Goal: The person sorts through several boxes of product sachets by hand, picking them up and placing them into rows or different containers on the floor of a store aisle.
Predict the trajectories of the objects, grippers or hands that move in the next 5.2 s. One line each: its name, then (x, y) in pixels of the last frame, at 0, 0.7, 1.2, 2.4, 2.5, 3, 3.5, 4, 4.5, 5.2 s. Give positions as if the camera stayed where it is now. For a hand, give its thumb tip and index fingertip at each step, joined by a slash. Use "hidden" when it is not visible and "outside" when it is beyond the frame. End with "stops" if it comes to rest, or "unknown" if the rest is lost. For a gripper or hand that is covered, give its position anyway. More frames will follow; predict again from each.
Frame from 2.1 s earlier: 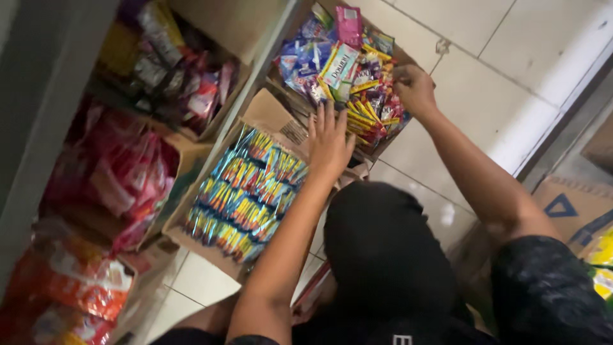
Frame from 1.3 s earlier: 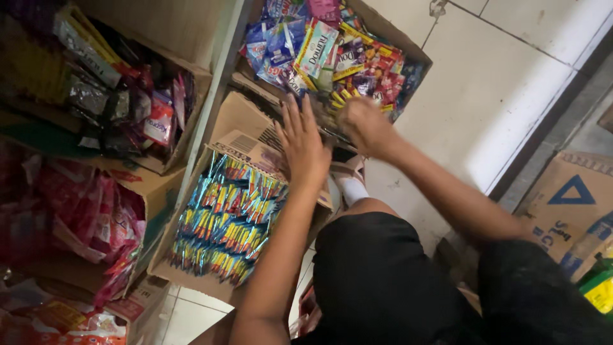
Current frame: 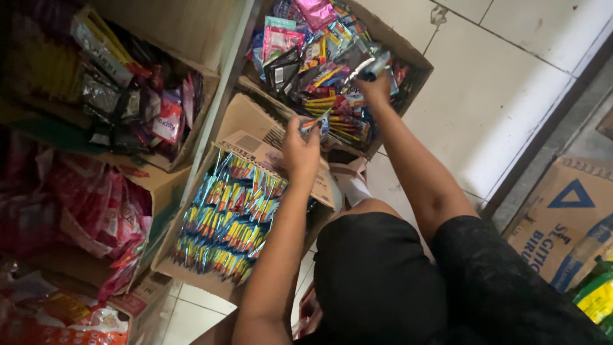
stack of blue Molto sachets: (314, 125) (282, 182) (207, 282) (181, 284) (180, 284) (171, 292) (173, 295) (188, 285) (243, 312) (172, 294)
bunch of dark blue Molto sachets: (374, 67) (370, 72) (325, 74) (224, 221) (220, 244) (215, 257) (240, 224) hidden hidden hidden
left hand: (318, 127)/(309, 122) (275, 189)/(266, 182) (197, 291)/(182, 276) (174, 300)/(166, 285) (172, 302)/(167, 287) (169, 302)/(159, 292) (169, 305)/(159, 293) (188, 293)/(182, 281) (233, 292)/(229, 274) (172, 305)/(180, 283)
right hand: (357, 78)/(377, 66) (368, 81)/(385, 57) (328, 102)/(341, 57) (235, 237)/(215, 194) (227, 257)/(205, 224) (222, 266)/(203, 243) (245, 223)/(229, 210) (237, 315)/(227, 304) (210, 328)/(180, 320) (218, 259)/(205, 244)

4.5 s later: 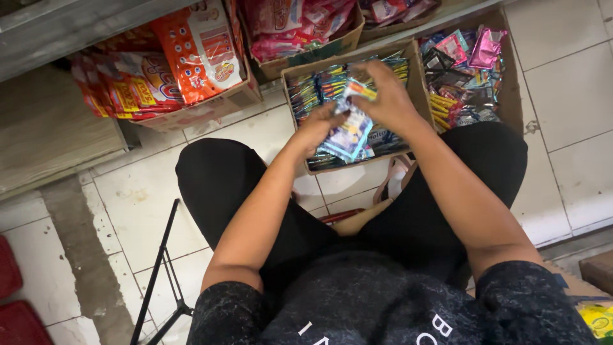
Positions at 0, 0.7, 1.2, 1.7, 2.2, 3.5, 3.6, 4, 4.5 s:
stack of blue Molto sachets: (347, 129) (309, 73) (307, 77) (305, 75) (304, 74) (329, 80) (328, 82) (318, 78) (327, 86)
left hand: (346, 115)/(350, 106) (306, 76)/(316, 76) (300, 75)/(308, 72) (301, 77)/(307, 71) (301, 77)/(307, 71) (324, 88)/(327, 83) (331, 90)/(334, 82) (324, 88)/(323, 82) (320, 85)/(325, 80)
right hand: (354, 99)/(356, 71) (347, 94)/(347, 79) (342, 133)/(337, 115) (352, 123)/(350, 113) (345, 125)/(344, 119) (350, 87)/(352, 86) (339, 98)/(339, 93) (336, 106)/(328, 100) (335, 100)/(333, 82)

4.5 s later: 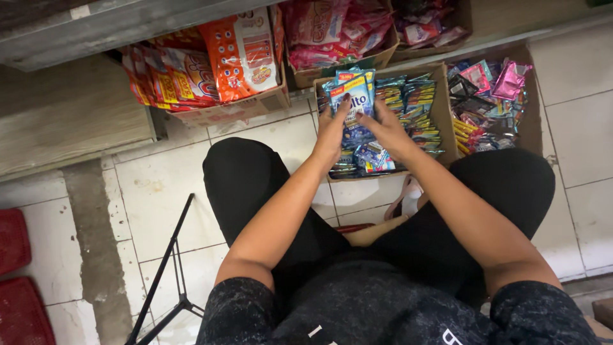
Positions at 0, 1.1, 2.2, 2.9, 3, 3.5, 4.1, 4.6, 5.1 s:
stack of blue Molto sachets: (352, 103) (348, 127) (343, 127) (335, 113) (332, 116) (331, 93) (329, 94) (339, 103) (352, 119)
single blue Molto sachet: (371, 155) (371, 155) (371, 155) (371, 155) (371, 155) (371, 155) (374, 138) (398, 149) (352, 124)
left hand: (347, 102)/(351, 98) (324, 92)/(329, 93) (316, 90)/(320, 88) (311, 92)/(333, 91) (310, 91)/(336, 95) (303, 86)/(320, 77) (306, 84)/(317, 78) (323, 92)/(329, 86) (342, 108)/(345, 102)
right hand: (359, 118)/(359, 100) (355, 127)/(346, 123) (349, 135)/(347, 114) (340, 162)/(360, 120) (338, 160)/(368, 112) (375, 111)/(378, 83) (380, 125)/(382, 111) (403, 134)/(397, 117) (376, 108)/(380, 90)

